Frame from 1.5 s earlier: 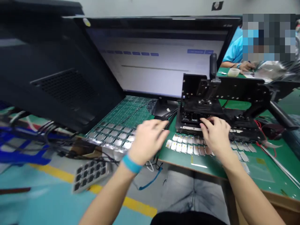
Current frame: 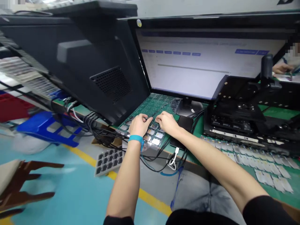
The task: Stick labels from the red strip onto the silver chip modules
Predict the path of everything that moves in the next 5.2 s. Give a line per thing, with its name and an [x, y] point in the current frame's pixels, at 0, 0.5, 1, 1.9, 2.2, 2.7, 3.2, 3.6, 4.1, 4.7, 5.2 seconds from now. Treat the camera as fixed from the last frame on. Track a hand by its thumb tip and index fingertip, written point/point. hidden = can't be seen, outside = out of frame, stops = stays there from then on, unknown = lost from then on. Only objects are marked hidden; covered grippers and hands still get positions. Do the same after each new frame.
silver chip module: [155, 124] [172, 132] hidden hidden hidden hidden hidden hidden hidden hidden hidden
silver chip module: [261, 177] [261, 177] [263, 169] [266, 154] [229, 124] [230, 125] [229, 126] hidden hidden hidden hidden
silver chip module: [286, 186] [286, 186] [287, 193] [253, 141] [244, 128] [241, 127] [241, 128] [244, 127] [244, 127] hidden hidden
silver chip module: [269, 180] [269, 180] [269, 180] [269, 180] [269, 180] [269, 180] [269, 180] [269, 180] [262, 186] [221, 122] [218, 121]
silver chip module: [278, 184] [278, 184] [278, 184] [278, 184] [278, 184] [278, 184] [278, 184] [278, 184] [269, 187] [238, 128] [225, 122]
right hand: [158, 120]/[156, 123] [176, 159]/[171, 154] [290, 199]/[286, 189] unknown

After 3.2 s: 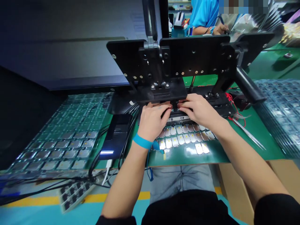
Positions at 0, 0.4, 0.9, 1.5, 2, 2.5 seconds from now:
silver chip module: [199, 149] [199, 149] [202, 155] [146, 110] stops
silver chip module: [205, 148] [205, 148] [208, 152] [163, 112] [159, 106] [158, 106]
left hand: [170, 109]/[173, 108] [178, 134]/[182, 124] [200, 160]/[200, 155] [146, 112]/[148, 109] [148, 111]/[152, 108] [149, 111]/[153, 109]
right hand: [179, 107]/[177, 108] [199, 133]/[193, 124] [214, 159]/[207, 153] [169, 117]/[164, 115] [162, 108]/[159, 107] [161, 109]/[158, 109]

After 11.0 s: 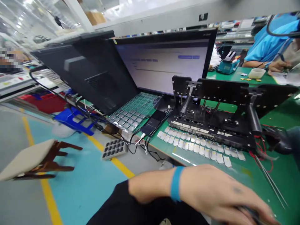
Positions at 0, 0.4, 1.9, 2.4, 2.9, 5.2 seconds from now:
silver chip module: hidden [200, 168] hidden [196, 160] hidden hidden

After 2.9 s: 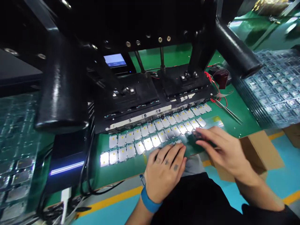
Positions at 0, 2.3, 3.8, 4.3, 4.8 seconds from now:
silver chip module: hidden [215, 125] [193, 139] stops
right hand: [200, 142]/[193, 135] [219, 126]/[211, 118] [258, 135]/[258, 128] unknown

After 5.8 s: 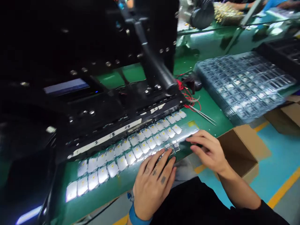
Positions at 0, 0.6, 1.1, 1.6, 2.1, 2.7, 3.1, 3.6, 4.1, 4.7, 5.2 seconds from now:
metal tweezers: [202, 114] [202, 114] [202, 114] [202, 114] [202, 114] [202, 114] [202, 114] [202, 114] [199, 111] [216, 85] [204, 80]
red label strip: [189, 84] [189, 84] [189, 84] [189, 84] [189, 84] [189, 84] [189, 84] [189, 84] [189, 84] [189, 84] [196, 85]
silver chip module: hidden hidden [255, 97] [224, 116] [183, 139] [181, 141] stops
left hand: [173, 168]/[175, 158] [175, 171]/[179, 156] [177, 171]/[182, 156] [185, 177]/[184, 157] [184, 177]/[184, 157] [152, 183]/[160, 177] [155, 177]/[160, 168] [155, 178]/[160, 168] [151, 180]/[157, 172] [150, 178]/[157, 172] [151, 177]/[158, 170]
right hand: [193, 145]/[188, 139] [251, 92]/[240, 92] [255, 100]/[249, 100] unknown

